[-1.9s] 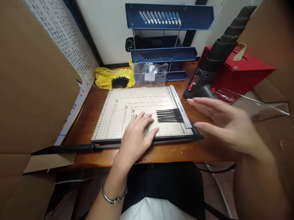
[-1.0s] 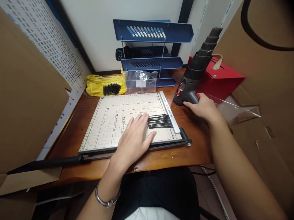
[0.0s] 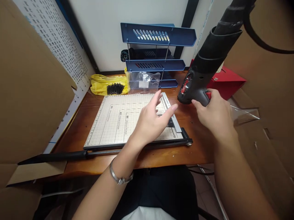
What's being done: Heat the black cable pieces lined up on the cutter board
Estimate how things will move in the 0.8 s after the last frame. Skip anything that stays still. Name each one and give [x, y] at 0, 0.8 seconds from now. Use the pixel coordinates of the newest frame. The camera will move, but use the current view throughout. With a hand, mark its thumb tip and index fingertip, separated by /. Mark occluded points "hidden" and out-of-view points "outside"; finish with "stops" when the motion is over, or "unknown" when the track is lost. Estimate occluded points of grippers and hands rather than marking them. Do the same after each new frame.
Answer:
black heat gun: [206, 64] [197, 66]
left hand: [175, 106]/[162, 90] [208, 74]/[189, 64]

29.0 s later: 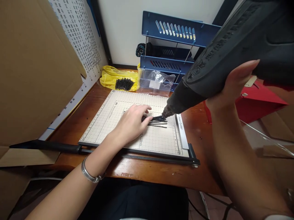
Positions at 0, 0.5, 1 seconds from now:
left hand: [151, 117]/[151, 111] [155, 127]/[154, 117] [151, 122]/[150, 115]

